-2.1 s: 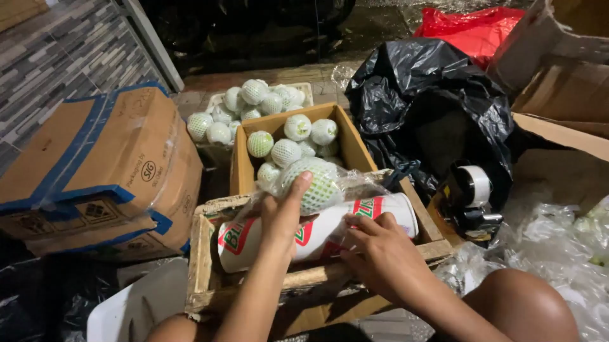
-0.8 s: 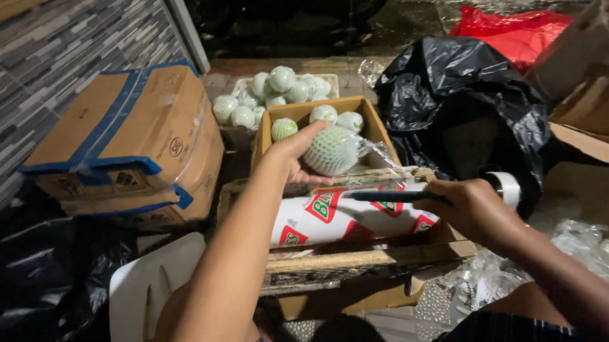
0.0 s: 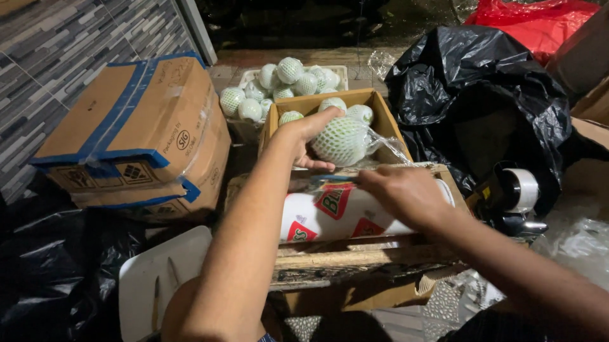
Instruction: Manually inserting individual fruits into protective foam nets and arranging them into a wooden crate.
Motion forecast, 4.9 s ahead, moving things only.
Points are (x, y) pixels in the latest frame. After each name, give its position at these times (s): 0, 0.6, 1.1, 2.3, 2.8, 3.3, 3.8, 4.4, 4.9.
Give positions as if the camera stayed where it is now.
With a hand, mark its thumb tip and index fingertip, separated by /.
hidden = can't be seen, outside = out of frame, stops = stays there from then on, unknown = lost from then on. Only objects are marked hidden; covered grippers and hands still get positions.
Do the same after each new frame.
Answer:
green guava in white foam net and cling film: (340, 141) (336, 139) (335, 97) (328, 148) (379, 166) (401, 205) (384, 191) (428, 255) (411, 251)
blue utility knife: (344, 180) (495, 180) (423, 180) (413, 182) (432, 177) stops
left hand: (347, 109)/(322, 141) (340, 111)/(329, 139) (333, 65)/(327, 96) (314, 133)/(318, 140) (395, 193)/(359, 157) (364, 178)/(366, 182) (421, 243)/(341, 170) (413, 289)/(431, 212) (399, 240)/(395, 173)
right hand: (367, 190)/(362, 183) (542, 209)/(521, 188) (446, 197)/(437, 180) (427, 193)/(426, 192) (404, 212)/(370, 196) (417, 227)/(395, 185) (432, 218)/(410, 178) (459, 181)/(426, 181) (430, 219)/(379, 203)

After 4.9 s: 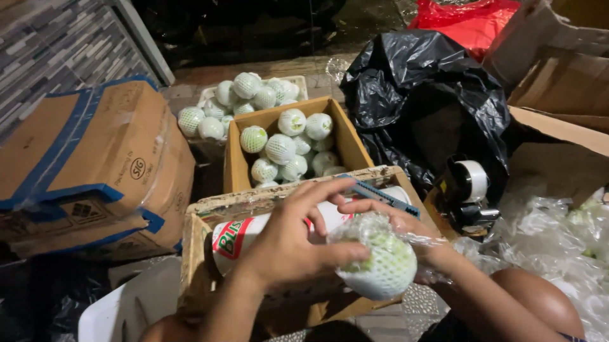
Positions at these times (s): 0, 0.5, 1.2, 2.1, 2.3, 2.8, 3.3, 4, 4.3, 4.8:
green guava in white foam net and cling film: (377, 260) (372, 238) (388, 250) (396, 262) (383, 252) (374, 263) (431, 297) (418, 294) (388, 276) (381, 293)
left hand: (360, 253)/(353, 181) (324, 207)/(335, 198) (336, 222)/(346, 216) (345, 226)/(351, 222) (342, 210)/(351, 203) (350, 225)/(358, 216) (380, 253)/(393, 255) (391, 251)/(394, 241) (362, 233)/(369, 222) (357, 244)/(366, 234)
right hand: (391, 225)/(344, 213) (396, 237)/(343, 204) (407, 251)/(366, 218) (408, 281)/(384, 225) (377, 293)/(397, 214) (384, 294)/(369, 228) (426, 208)/(378, 237) (414, 227)/(368, 250) (419, 218)/(400, 242) (425, 246)/(395, 260)

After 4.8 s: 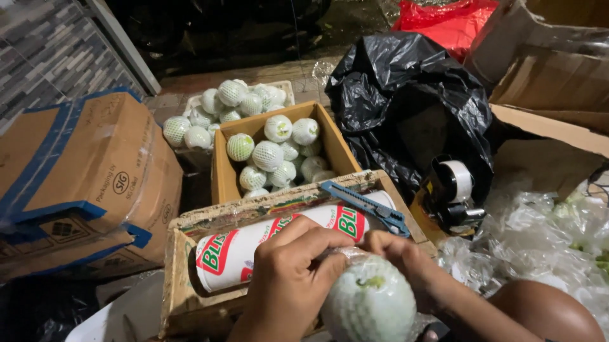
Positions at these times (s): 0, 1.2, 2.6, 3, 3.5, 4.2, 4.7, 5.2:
green guava in white foam net and cling film: (369, 300) (368, 288) (453, 171) (403, 150) (413, 151) (416, 148) (421, 150) (466, 175)
left hand: (342, 252)/(351, 241) (345, 260)/(354, 252) (468, 181)/(456, 171) (414, 153)/(390, 156) (435, 160)/(396, 154) (444, 153)/(397, 151) (449, 144)/(393, 151) (505, 196)/(428, 162)
right hand: (412, 249)/(384, 263) (387, 325)/(364, 245) (505, 165)/(497, 166) (455, 188)/(453, 211) (457, 184)/(450, 205) (461, 225)/(462, 237) (464, 229)/(459, 235) (497, 197)/(497, 149)

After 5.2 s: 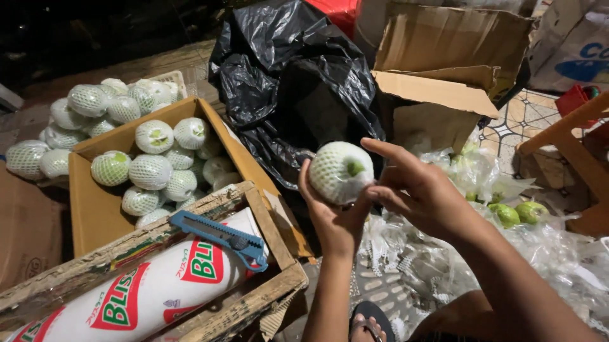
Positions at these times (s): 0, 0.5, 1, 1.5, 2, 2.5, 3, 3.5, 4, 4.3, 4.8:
green guava in white foam net and cling film: (342, 173) (343, 184) (337, 190) (339, 191) (342, 197) (337, 199) (336, 197) (312, 167) (313, 141) (308, 143) (307, 141)
left hand: (381, 190)/(308, 162) (375, 212)/(314, 168) (354, 192)/(316, 173) (345, 189)/(316, 175) (335, 197)/(314, 179) (330, 199)/(307, 182) (318, 199)/(306, 183) (336, 174)/(287, 174) (335, 144)/(294, 149) (329, 144)/(282, 151) (330, 139)/(286, 147)
right hand: (371, 194)/(365, 140) (367, 199)/(358, 149) (361, 203)/(350, 161) (358, 204)/(359, 157) (379, 197)/(360, 175) (379, 193)/(352, 181) (374, 210)/(352, 176) (364, 188)/(369, 198) (354, 184)/(357, 191) (352, 192)/(353, 202) (354, 224)/(356, 232)

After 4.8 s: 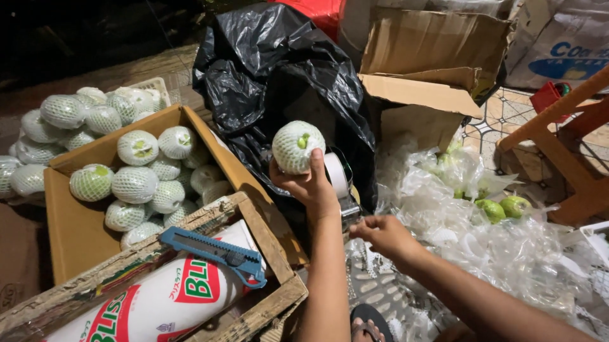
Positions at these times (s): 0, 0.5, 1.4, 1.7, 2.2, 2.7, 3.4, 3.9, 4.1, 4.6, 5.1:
green guava in white foam net and cling film: (299, 147) (315, 152) (385, 201) (384, 206) (379, 207) (390, 217) (398, 193) (393, 205) (397, 194) (390, 198) (383, 206)
left hand: (322, 144)/(277, 154) (355, 156)/(285, 144) (403, 231)/(359, 176) (418, 226)/(362, 183) (394, 222)/(362, 186) (393, 234)/(367, 191) (411, 235)/(373, 186) (335, 194)/(338, 196) (322, 186)/(325, 183) (334, 198)/(334, 190) (336, 189)/(354, 187)
right hand: (349, 229)/(351, 237) (373, 226)/(361, 230) (403, 209)/(422, 217) (402, 207)/(417, 220) (399, 215)/(426, 222) (416, 212)/(432, 211) (420, 214)/(384, 163) (419, 234)/(383, 170) (417, 222)/(392, 159) (405, 227)/(382, 157) (403, 225)/(368, 164)

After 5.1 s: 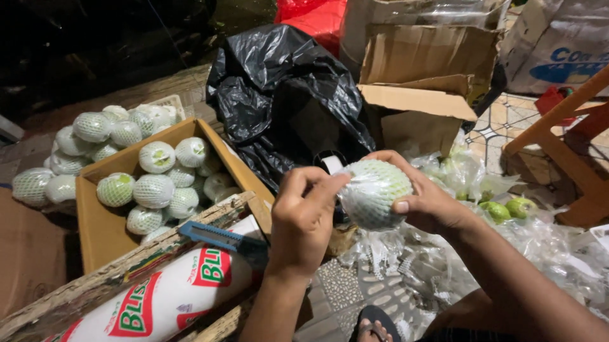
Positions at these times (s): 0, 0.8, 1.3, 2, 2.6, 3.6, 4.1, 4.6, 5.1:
green guava in white foam net and cling film: (376, 194) (347, 213) (356, 222) (337, 212) (331, 202) (323, 219) (345, 188) (356, 164) (294, 149)
left hand: (333, 179)/(348, 177) (285, 181)/(302, 171) (305, 177)/(308, 169) (294, 181)/(299, 167) (290, 183)/(291, 177) (286, 193)/(283, 194) (329, 202)/(326, 188) (343, 179)/(342, 154) (295, 157)/(283, 158)
right hand: (393, 210)/(364, 160) (367, 230)/(342, 170) (396, 182)/(331, 198) (370, 209)/(337, 181) (379, 192)/(347, 173) (348, 237)/(327, 185) (344, 228)/(368, 153) (378, 205)/(386, 120) (344, 189)/(348, 208)

